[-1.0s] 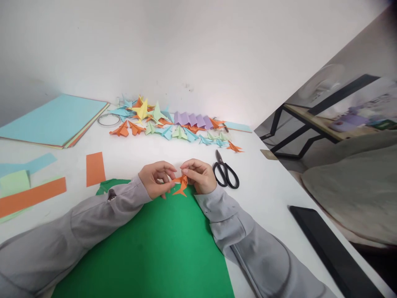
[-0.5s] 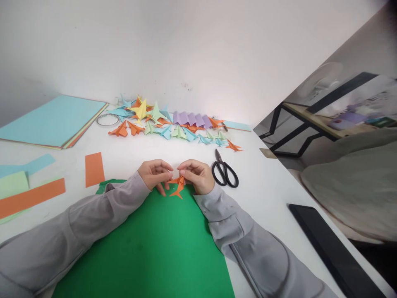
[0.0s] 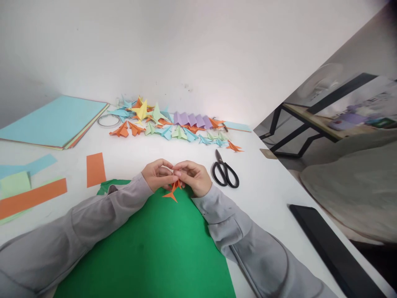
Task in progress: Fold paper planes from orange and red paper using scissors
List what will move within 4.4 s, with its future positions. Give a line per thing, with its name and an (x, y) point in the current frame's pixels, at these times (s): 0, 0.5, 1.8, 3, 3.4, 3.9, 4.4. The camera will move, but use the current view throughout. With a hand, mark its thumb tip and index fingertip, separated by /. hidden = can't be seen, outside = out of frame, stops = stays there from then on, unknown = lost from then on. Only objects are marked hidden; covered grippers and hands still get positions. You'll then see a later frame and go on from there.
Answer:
small orange paper plane: (174, 188) (170, 177) (169, 177) (165, 180) (164, 180) stops
left hand: (181, 179)/(172, 170) (176, 171)/(169, 163) (177, 177)/(176, 171) (178, 177)/(172, 176) stops
right hand: (174, 173)/(173, 170) (180, 178)/(175, 175) (180, 180)/(175, 182) (175, 180)/(174, 177) (175, 181)/(174, 180) (173, 180)/(175, 177) (172, 181)/(175, 177)

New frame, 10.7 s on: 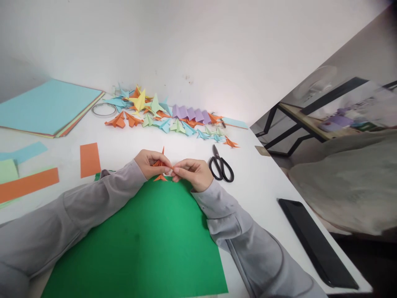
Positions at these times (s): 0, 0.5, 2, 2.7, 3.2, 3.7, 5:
small orange paper plane: (161, 166) (161, 167) (173, 168) (170, 167) (174, 165) (179, 164) (173, 173)
right hand: (173, 170)/(173, 168) (172, 169)/(172, 170) (178, 165)/(170, 165) (179, 164)/(174, 159) (177, 163)/(175, 165) (181, 157)/(181, 159) (172, 168)/(170, 170)

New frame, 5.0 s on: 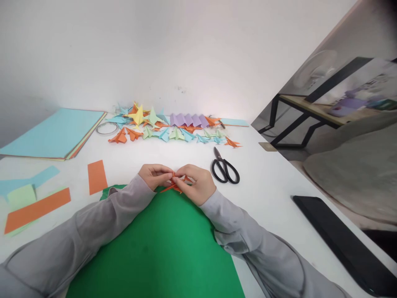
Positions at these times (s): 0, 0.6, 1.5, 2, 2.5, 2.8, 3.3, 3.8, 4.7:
small orange paper plane: (175, 181) (171, 172) (172, 166) (173, 163) (172, 163) (174, 162) (174, 162) (175, 161) (170, 174)
left hand: (176, 175)/(174, 173) (168, 165)/(165, 164) (168, 164)/(163, 165) (170, 167)/(164, 167) (169, 169)/(162, 166) (165, 164)/(164, 162) (170, 165)/(164, 171) (170, 167)/(164, 172) (174, 172)/(170, 170)
right hand: (174, 177)/(172, 179) (185, 161)/(182, 163) (172, 171)/(179, 164) (172, 169)/(178, 166) (172, 171)/(178, 167) (173, 169)/(180, 166) (173, 170)/(180, 166) (176, 169)/(181, 164) (170, 171)/(174, 170)

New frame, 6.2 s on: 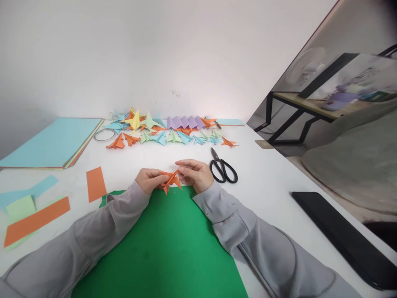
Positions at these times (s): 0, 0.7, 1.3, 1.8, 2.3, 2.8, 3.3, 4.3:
small orange paper plane: (172, 179) (167, 168) (168, 170) (170, 174) (171, 174) (168, 169) (171, 174) (169, 172)
left hand: (171, 177)/(173, 179) (169, 171)/(169, 173) (170, 174)/(168, 172) (169, 173)/(163, 163) (169, 176)/(169, 173) (166, 171)/(164, 169) (169, 176)/(167, 173) (167, 173)/(165, 170)
right hand: (177, 168)/(176, 163) (171, 177)/(168, 175) (174, 172)/(172, 174) (172, 171)/(173, 175) (172, 176)/(172, 175) (180, 169)/(185, 164) (187, 159)/(184, 162) (186, 160)/(179, 165)

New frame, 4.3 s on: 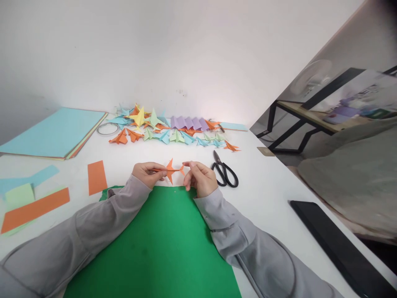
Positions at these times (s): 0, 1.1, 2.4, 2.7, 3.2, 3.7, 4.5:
small orange paper plane: (171, 171) (178, 174) (179, 173) (175, 178) (175, 176) stops
left hand: (169, 171)/(167, 169) (175, 177)/(172, 174) (172, 174)/(171, 172) (175, 179)/(175, 179) (176, 178)/(175, 173) (177, 178)/(174, 177) (171, 175)/(168, 174)
right hand: (190, 160)/(182, 165) (176, 178)/(178, 174) (177, 178)/(180, 171) (173, 182)/(176, 180) (173, 177)/(175, 174) stops

